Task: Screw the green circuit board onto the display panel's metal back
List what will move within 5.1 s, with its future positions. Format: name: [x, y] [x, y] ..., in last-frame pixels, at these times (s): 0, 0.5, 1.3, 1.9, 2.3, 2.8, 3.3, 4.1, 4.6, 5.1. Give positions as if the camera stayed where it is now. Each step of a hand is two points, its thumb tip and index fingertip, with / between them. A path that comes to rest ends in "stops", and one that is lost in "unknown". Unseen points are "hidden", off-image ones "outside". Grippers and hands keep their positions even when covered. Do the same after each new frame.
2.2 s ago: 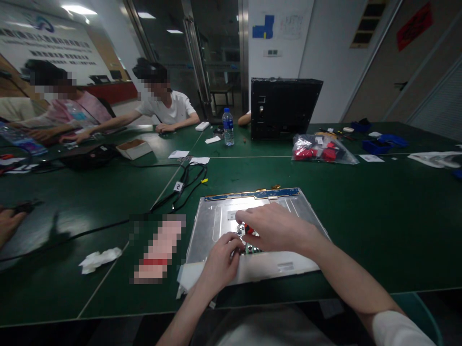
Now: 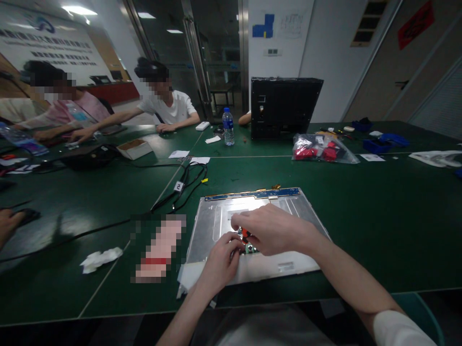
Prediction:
right hand: [250, 241]/[238, 233] [240, 240]/[234, 233] [243, 235]/[237, 224] [240, 230]/[245, 227] [244, 235]/[239, 223] [242, 231]/[241, 224] [239, 242]/[242, 234] [244, 243]/[240, 237] [238, 239]/[242, 233] [240, 234]/[241, 228]

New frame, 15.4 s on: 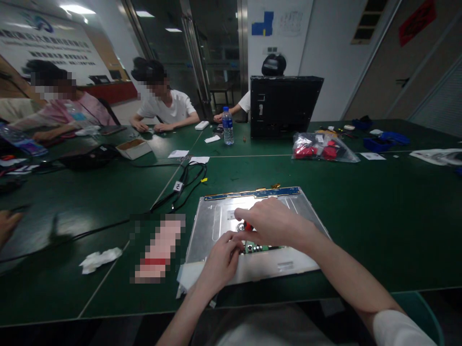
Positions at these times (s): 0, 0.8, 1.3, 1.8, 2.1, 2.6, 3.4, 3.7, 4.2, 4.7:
right hand: [237, 236]/[241, 222] [245, 234]/[241, 228] [243, 234]/[238, 226] [241, 233]/[239, 225] [240, 232]/[238, 225] [240, 232]/[239, 226] [240, 229]/[239, 223] stops

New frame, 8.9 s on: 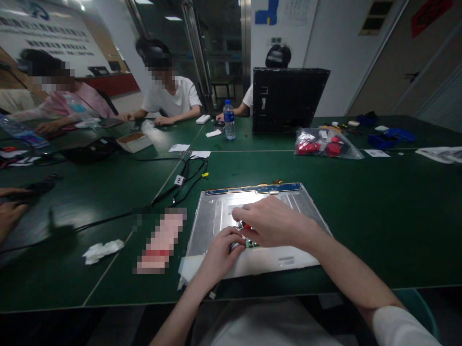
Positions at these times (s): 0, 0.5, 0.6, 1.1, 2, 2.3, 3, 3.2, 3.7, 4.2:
orange and black screwdriver: [246, 226] [246, 225] [246, 225] [247, 226] [245, 226] [245, 226] [247, 224] [248, 223] [277, 182] [302, 184]
left hand: [242, 246]/[247, 247] [241, 245]/[247, 247] [241, 245]/[247, 247] [240, 246]/[246, 247] [239, 246]/[246, 245] [241, 246]/[246, 245] [241, 246]/[246, 247] [240, 247]/[244, 247] [238, 237]/[239, 236] [270, 219]/[274, 214]
right hand: [243, 229]/[242, 224] [242, 229]/[242, 224] [242, 230]/[242, 224] [243, 230]/[242, 225] [242, 231]/[242, 224] [241, 234]/[241, 224] [243, 228]/[242, 223] [244, 227]/[242, 222] [270, 189]/[278, 182] [304, 180]/[298, 184]

